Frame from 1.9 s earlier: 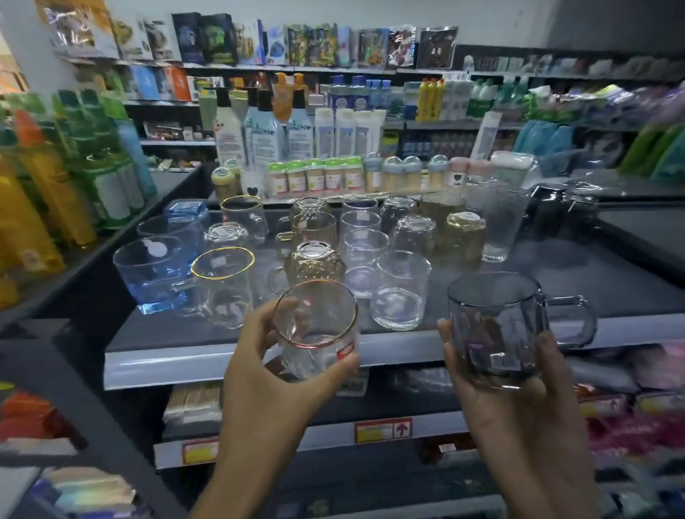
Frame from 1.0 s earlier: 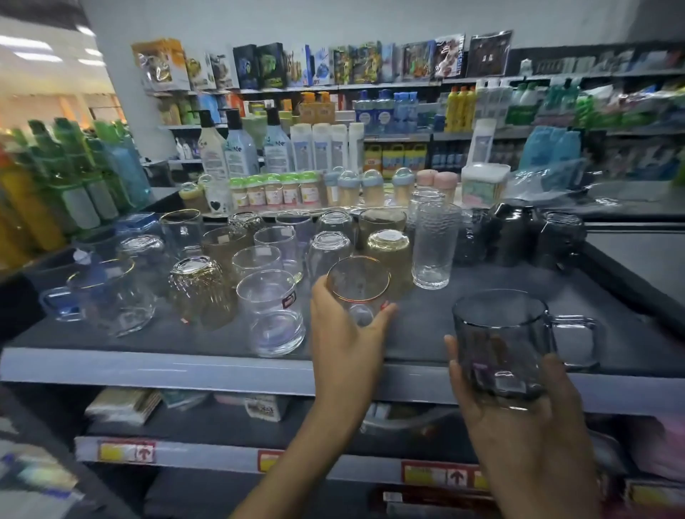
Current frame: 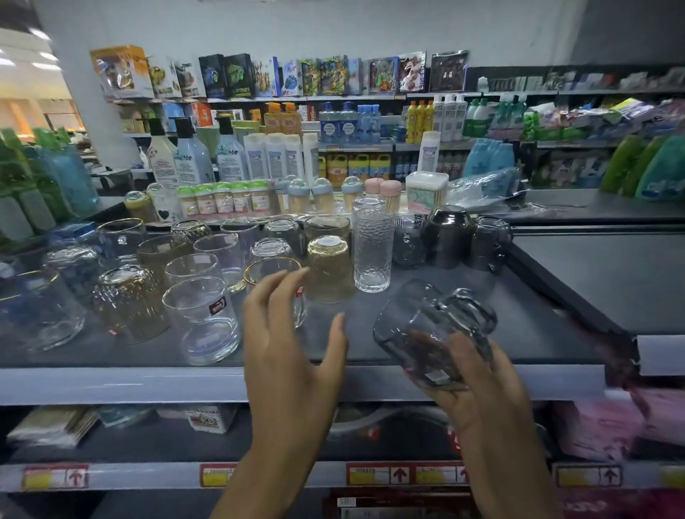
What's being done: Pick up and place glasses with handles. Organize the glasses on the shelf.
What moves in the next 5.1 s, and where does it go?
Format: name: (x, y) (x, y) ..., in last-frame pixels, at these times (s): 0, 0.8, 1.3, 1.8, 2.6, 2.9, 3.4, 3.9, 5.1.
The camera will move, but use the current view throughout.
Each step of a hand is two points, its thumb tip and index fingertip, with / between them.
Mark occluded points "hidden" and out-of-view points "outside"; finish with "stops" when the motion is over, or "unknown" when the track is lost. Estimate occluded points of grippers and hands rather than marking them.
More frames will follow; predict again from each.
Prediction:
smoky faceted glass mug: (423, 334) (465, 275) (433, 263) stops
plain smoky glass tumbler: hidden outside outside outside outside outside outside outside (485, 245)
tall textured clear glass: hidden hidden hidden outside outside outside outside outside (605, 222)
left hand: (339, 317)/(305, 271) (435, 309)/(425, 307) (431, 292)/(417, 308) (427, 292)/(413, 283) outside outside outside outside (510, 266)/(459, 239)
right hand: (447, 339)/(436, 321) (436, 307)/(471, 250) (428, 291)/(426, 234) (453, 294)/(465, 238) outside outside outside outside (573, 245)/(600, 206)

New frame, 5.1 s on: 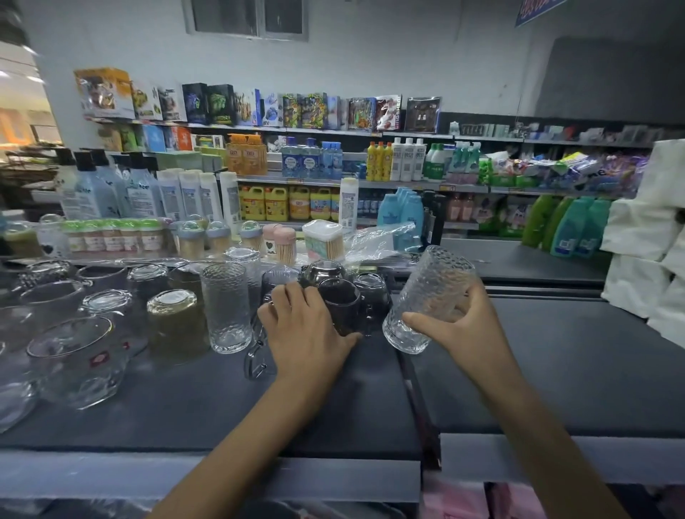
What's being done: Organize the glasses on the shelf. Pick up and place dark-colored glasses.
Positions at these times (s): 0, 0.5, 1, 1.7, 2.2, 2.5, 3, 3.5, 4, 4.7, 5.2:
plain smoky glass tumbler: (340, 308) (325, 307) stops
tall textured clear glass: (428, 300) (371, 278) (219, 311) (192, 344) stops
dark ribbed glass mug: outside outside outside outside outside outside outside outside outside (224, 447) (211, 428)
smoky glass with red label: outside outside outside outside outside outside outside outside outside (351, 372) (326, 349)
left hand: (363, 333)/(314, 301) (348, 335)/(306, 282) (207, 363)/(194, 310) (198, 374)/(178, 334) (273, 398)/(263, 359) outside/(662, 340) outside outside outside (243, 510)/(233, 490) (231, 498)/(225, 468)
right hand: (403, 320)/(434, 280) (343, 295)/(380, 251) (190, 341)/(229, 279) (169, 364)/(219, 284) (309, 388)/(328, 333) outside outside outside outside (325, 402)/(374, 330) (296, 373)/(347, 313)

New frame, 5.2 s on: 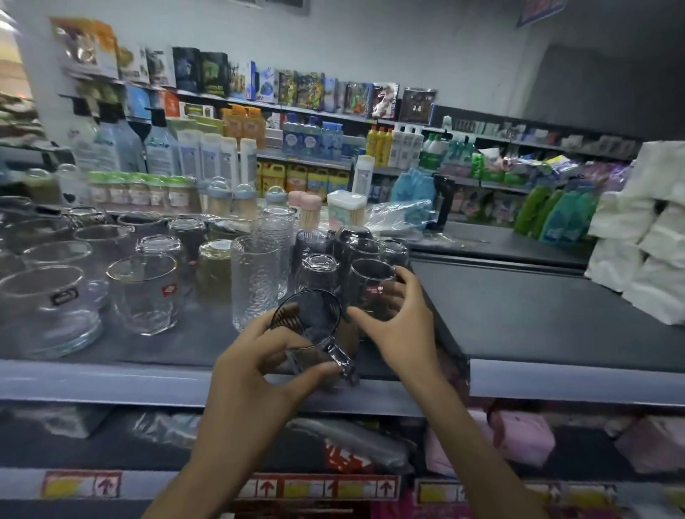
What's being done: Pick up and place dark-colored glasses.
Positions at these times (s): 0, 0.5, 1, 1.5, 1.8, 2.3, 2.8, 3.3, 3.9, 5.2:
smoky faceted glass mug: (319, 274) (319, 274) (319, 274) (319, 274) (319, 279) (318, 288) (308, 309) (267, 314) (255, 321) (447, 256)
dark ribbed glass mug: (312, 329) (359, 331) (474, 336) (459, 292) (441, 283) (439, 280) (426, 231) (321, 236) (314, 280) (311, 288)
left hand: (339, 375)/(325, 359) (369, 348)/(351, 352) (452, 310)/(474, 314) (381, 321)/(386, 296) (324, 310)/(299, 276) (338, 292)/(293, 256) (332, 325)/(288, 270) (283, 348)/(241, 269) (260, 357)/(223, 275) (469, 272)/(443, 215)
right hand: (348, 310)/(390, 264) (399, 358)/(409, 308) (461, 384)/(497, 302) (457, 303)/(470, 282) (438, 282)/(450, 283) (442, 274)/(446, 282) (434, 217)/(435, 226) (296, 216)/(334, 219) (286, 284)/(317, 269) (462, 225)/(450, 223)

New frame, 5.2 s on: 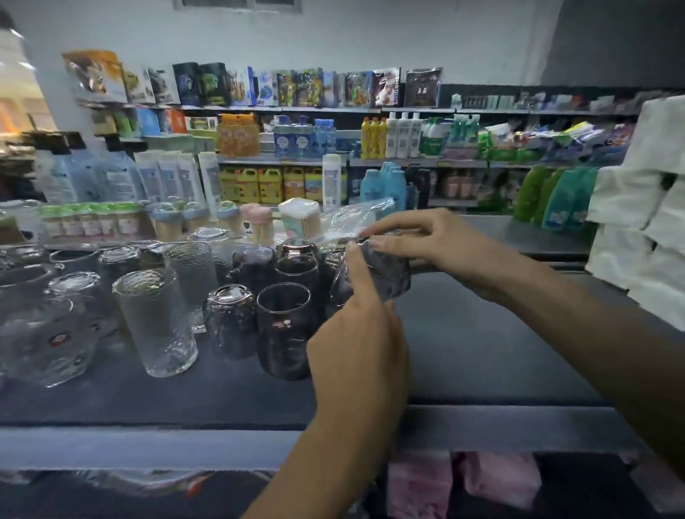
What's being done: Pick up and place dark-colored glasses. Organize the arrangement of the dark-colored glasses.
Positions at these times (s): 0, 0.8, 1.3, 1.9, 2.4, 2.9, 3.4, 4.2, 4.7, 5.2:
smoky faceted glass mug: (375, 273) (349, 310) (344, 310) (348, 314) (348, 314) (348, 314) (348, 314) (345, 311) (345, 308) (350, 305)
left hand: (384, 296)/(340, 232) (355, 325)/(317, 287) (357, 354)/(344, 310) (272, 358)/(273, 328) outside outside (71, 503)/(131, 409) (330, 394)/(307, 371) (371, 342)/(357, 308) (354, 335)/(354, 297)
right hand: (374, 240)/(364, 237) (345, 290)/(345, 283) (359, 272)/(356, 280) (318, 313)/(309, 286) outside outside (224, 457)/(237, 418) (342, 345)/(345, 279) (364, 264)/(359, 260) (359, 272)/(346, 252)

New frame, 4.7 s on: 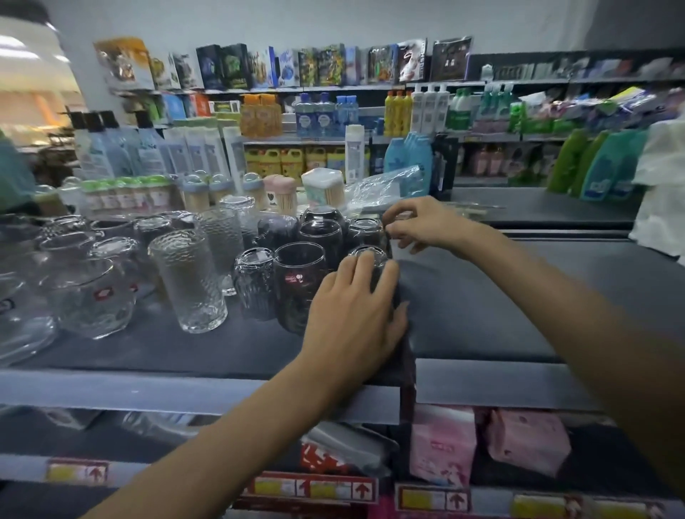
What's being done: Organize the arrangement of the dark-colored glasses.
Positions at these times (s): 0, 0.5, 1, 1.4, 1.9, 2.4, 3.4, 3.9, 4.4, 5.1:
smoky faceted glass mug: (369, 268) (374, 267) (370, 273) (371, 274) (366, 279) (368, 285) (368, 286) (368, 284) stops
left hand: (396, 300)/(382, 268) (378, 297)/(378, 259) (373, 323)/(381, 269) (374, 322)/(380, 271) (380, 310)/(383, 279) (381, 305)/(388, 282) (383, 311)/(387, 283) (391, 314)/(388, 283) (388, 313)/(389, 252) (380, 313)/(375, 315)
right hand: (388, 228)/(383, 225) (382, 239)/(370, 220) (377, 247)/(364, 225) (369, 252)/(367, 222) (368, 243)/(367, 222) (369, 248)/(369, 222) (365, 241)/(369, 221) (372, 229)/(370, 212) (376, 248)/(366, 242) (375, 263)/(360, 247)

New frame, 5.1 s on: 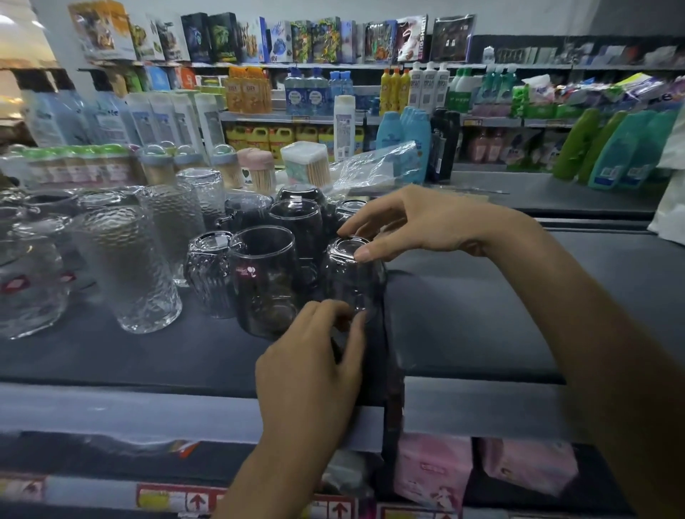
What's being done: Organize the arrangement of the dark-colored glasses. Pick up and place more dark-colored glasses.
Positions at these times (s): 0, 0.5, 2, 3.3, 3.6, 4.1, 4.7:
left hand: (363, 315)/(357, 317) (356, 309)/(356, 305) (361, 307)/(359, 304) (397, 239)/(392, 236) (269, 187)/(274, 189) (283, 178)/(290, 166) (260, 165)/(268, 147)
right hand: (359, 253)/(342, 233) (361, 249)/(346, 229) (392, 202)/(367, 191) (399, 212)/(361, 192) (337, 203)/(314, 184) (295, 234)/(289, 221) (292, 208)/(293, 199)

